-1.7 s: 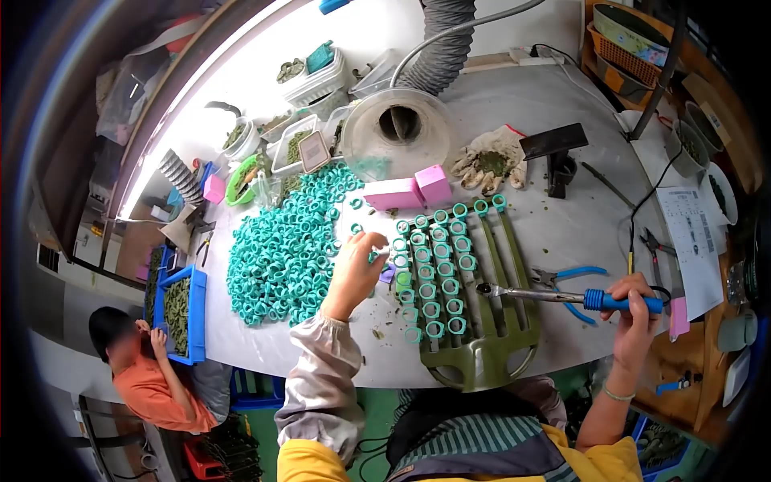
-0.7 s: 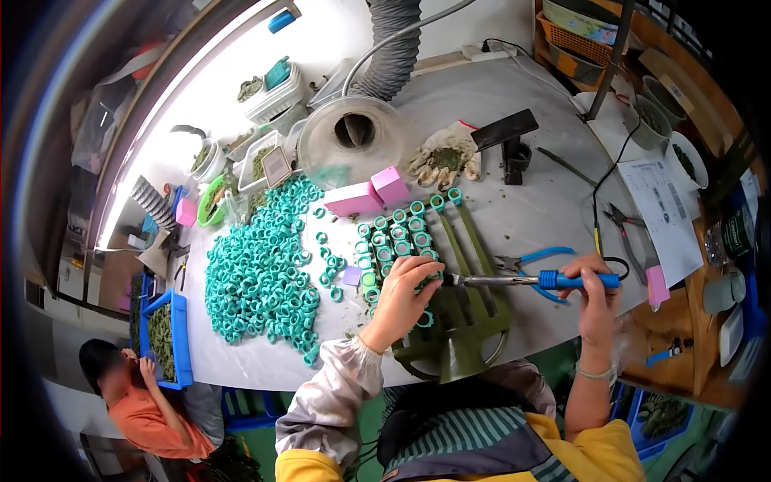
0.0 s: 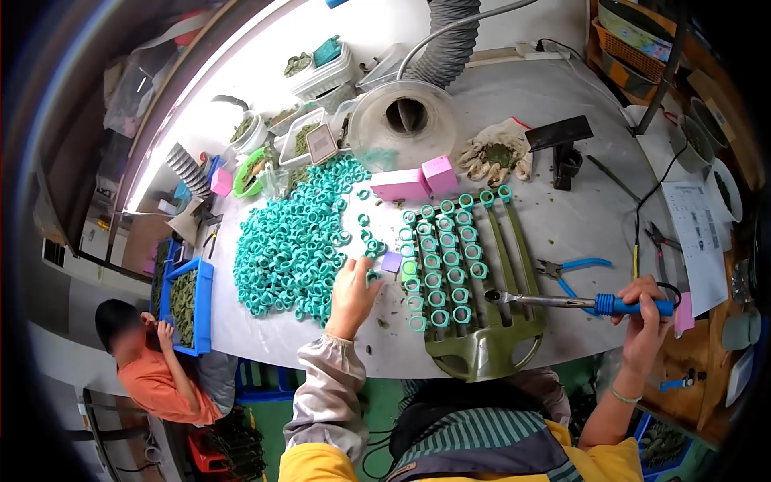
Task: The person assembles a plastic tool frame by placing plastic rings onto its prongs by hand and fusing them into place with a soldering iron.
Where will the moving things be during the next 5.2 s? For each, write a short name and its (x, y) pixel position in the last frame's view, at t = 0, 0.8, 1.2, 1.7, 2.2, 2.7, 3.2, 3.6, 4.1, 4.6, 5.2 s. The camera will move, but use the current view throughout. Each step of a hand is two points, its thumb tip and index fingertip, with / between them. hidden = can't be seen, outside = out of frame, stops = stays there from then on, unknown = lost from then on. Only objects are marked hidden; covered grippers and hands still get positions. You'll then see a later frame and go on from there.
blue-handled soldering iron: (584, 302) (590, 307) (588, 307) (578, 303) (593, 313) (596, 316) (589, 317) (603, 316) (609, 299) (605, 279) (581, 241)
teal plastic ring: (372, 276) (394, 287) (446, 294) (486, 291) stops
teal plastic ring: hidden hidden hidden hidden hidden (389, 275) (489, 312) stops
teal plastic ring: hidden hidden hidden hidden hidden hidden (369, 289) (369, 289) (367, 281) (373, 266) (485, 213)
left hand: (376, 281)/(371, 265) (389, 285)/(400, 275) (451, 304)/(461, 286) (483, 302)/(494, 283) (364, 262)/(355, 242) (391, 284)/(393, 265) (486, 324)/(499, 305) (477, 315)/(488, 298) (367, 289)/(368, 272) (381, 275)/(381, 256) (481, 221)/(489, 208)
right hand: (643, 296)/(630, 301) (652, 299)/(638, 305) (648, 299)/(634, 305) (630, 295)/(618, 297) (654, 302)/(640, 309) (658, 307)/(645, 311) (643, 304)/(629, 308) (663, 304)/(650, 309) (673, 292)/(658, 299) (670, 273)/(656, 279) (628, 242)/(613, 245)

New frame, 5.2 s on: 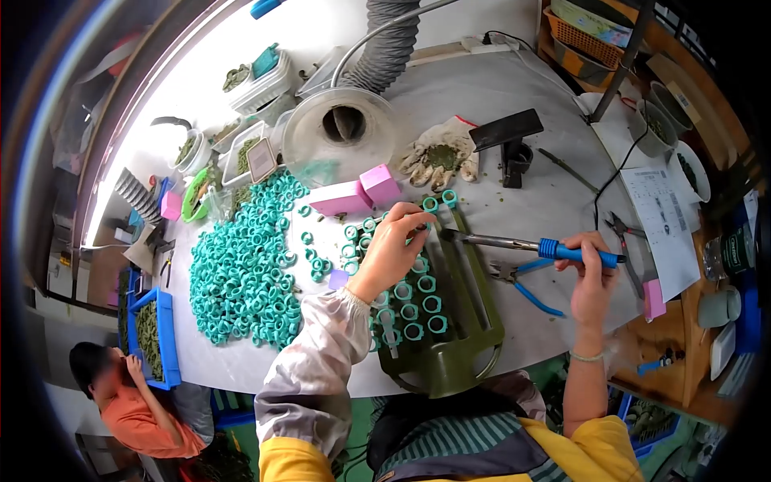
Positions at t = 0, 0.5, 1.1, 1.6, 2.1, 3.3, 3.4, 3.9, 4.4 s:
blue-handled soldering iron: (534, 246) (535, 246) (541, 262) (538, 259) (546, 264) (544, 275) (542, 274) (557, 285) (560, 290)
teal plastic ring: hidden hidden (309, 257) (431, 243) (435, 239) stops
left hand: (424, 232)/(432, 217) (432, 231)/(438, 214) (313, 263)/(307, 251) (430, 252)/(435, 234) (436, 249)/(440, 228) (437, 270)/(443, 248) (442, 268)/(448, 249) (356, 243)/(360, 231) (358, 265)/(352, 255)
right hand: (587, 243)/(570, 247) (589, 245)/(573, 249) (609, 257)/(592, 263) (595, 257)/(578, 259) (608, 259)/(591, 265) (602, 270)/(587, 274) (595, 271)/(580, 274) (622, 279)/(605, 284) (625, 285)/(608, 289)

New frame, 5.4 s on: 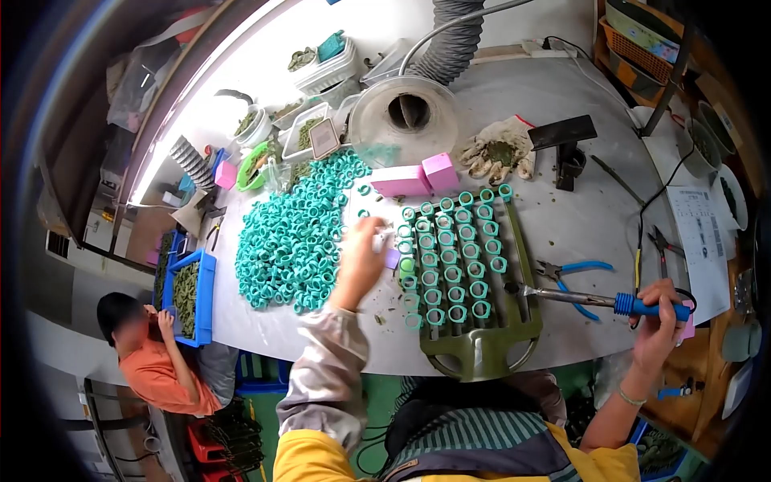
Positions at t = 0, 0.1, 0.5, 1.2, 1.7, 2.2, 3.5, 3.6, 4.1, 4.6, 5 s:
blue-handled soldering iron: (602, 301) (601, 301) (599, 300) (605, 302) (606, 309) (597, 307) (613, 318) (614, 320) (611, 324) (620, 323) (626, 305)
teal plastic ring: hidden hidden hidden (354, 243) (468, 284) (503, 287) stops
teal plastic ring: hidden hidden hidden hidden hidden hidden (360, 253) (362, 253) (502, 309) stops
left hand: (393, 238)/(385, 225) (341, 257)/(327, 246) (343, 235)/(336, 235) (359, 250)/(357, 236) (468, 294)/(484, 276) (501, 298)/(511, 279) (365, 251)/(361, 245) (373, 258)/(369, 250) (497, 320)/(511, 301) (505, 319)/(518, 300) (356, 228)/(342, 227)
right hand: (665, 299)/(649, 305) (663, 300)/(649, 306) (666, 297)/(651, 303) (673, 300)/(657, 306) (667, 307)/(652, 312) (649, 306)/(636, 309) (678, 317)/(665, 321) (680, 317)/(667, 322) (670, 321)/(656, 324) (678, 322)/(665, 325) (686, 308)/(674, 311)

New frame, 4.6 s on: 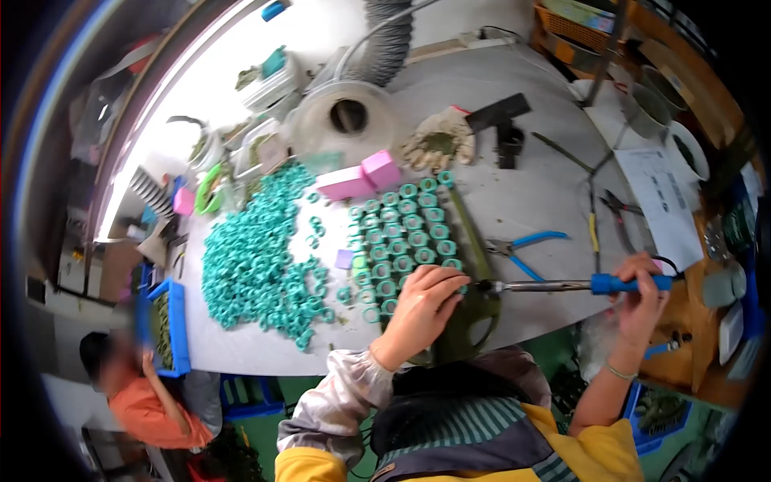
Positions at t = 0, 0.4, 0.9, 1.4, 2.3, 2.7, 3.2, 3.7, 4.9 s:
blue-handled soldering iron: (578, 284) (583, 266) (561, 222) (530, 200) (554, 224) (556, 226) (539, 218) (558, 235) (549, 233)
teal plastic ring: hidden hidden (397, 205) (450, 193) stops
teal plastic ring: hidden hidden hidden hidden (305, 230) (383, 212) (454, 208) stops
left hand: (459, 298)/(468, 278) (308, 234)/(295, 235) (398, 216)/(402, 193) (452, 198)/(458, 183) (306, 230)/(310, 223) (378, 219)/(382, 202) (455, 215)/(461, 199) (315, 249)/(311, 238) (461, 231)/(467, 213)
right hand: (641, 272)/(628, 277) (649, 258)/(636, 263) (621, 219)/(606, 224) (577, 197)/(563, 202) (619, 219)/(602, 227) (617, 222)/(601, 227) (590, 214)/(575, 219) (623, 225)/(607, 236) (601, 229)/(586, 233)

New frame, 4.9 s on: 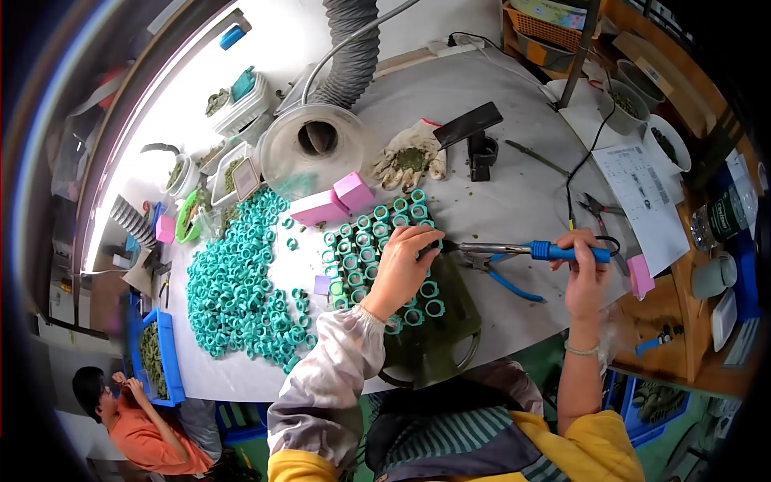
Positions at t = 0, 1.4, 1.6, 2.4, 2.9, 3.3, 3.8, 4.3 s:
blue-handled soldering iron: (525, 249) (549, 267) (551, 268) (548, 269) (553, 278) (560, 282) (546, 278) (567, 285)
teal plastic ring: hidden (295, 287) (296, 284) (442, 263) stops
teal plastic ring: hidden hidden hidden hidden hidden (330, 285) (455, 281) (447, 280)
left hand: (436, 252)/(441, 234) (291, 287)/(295, 276) (304, 291)/(301, 277) (444, 271)/(450, 254) (285, 317)/(295, 294) (332, 296)/(331, 275) (454, 290)/(460, 271) (358, 280)/(352, 269)
right hand: (579, 241)/(564, 246) (622, 255)/(606, 263) (621, 256)/(606, 262) (608, 259)/(594, 264) (621, 263)/(607, 271) (627, 270)/(615, 275) (604, 264)/(591, 268) (634, 269)/(621, 277)

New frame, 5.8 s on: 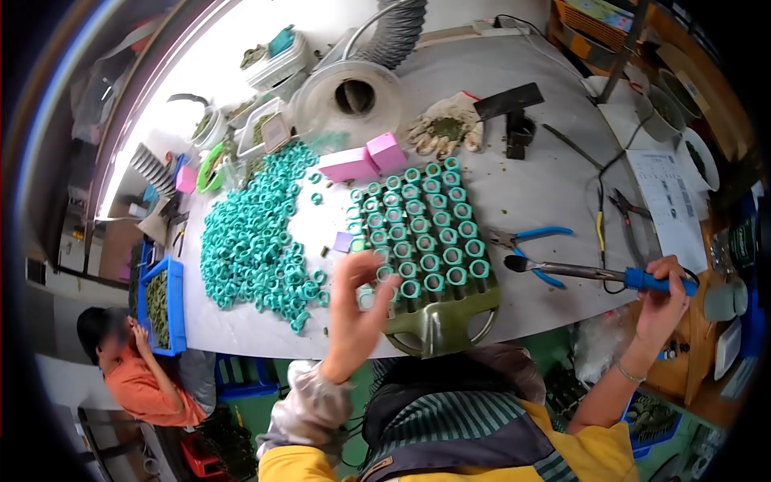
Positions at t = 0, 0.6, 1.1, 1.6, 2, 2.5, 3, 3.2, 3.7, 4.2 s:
blue-handled soldering iron: (608, 275) (618, 235) (630, 209) (621, 235) (621, 236) (610, 230) (587, 233) (557, 239) (457, 240) (412, 220)
olive green slotted plastic frame: (429, 259) (423, 266) (348, 295) (414, 265) (428, 258) stops
left hand: (391, 284)/(381, 256) (393, 342)/(393, 307) (311, 407)/(323, 350) (483, 363)/(462, 327) (500, 323)/(476, 300) (421, 293)/(411, 281) (324, 305)/(323, 291) (332, 294)/(326, 287) (325, 265)/(318, 262) (330, 217)/(334, 200)
right hand: (673, 272)/(660, 278) (692, 255)/(682, 246) (700, 240)/(694, 225) (694, 257)/(683, 252) (692, 257)/(681, 252) (687, 251)/(678, 243) (673, 243)/(660, 237) (650, 238)/(632, 240) (540, 225)/(518, 231) (465, 213)/(450, 217)

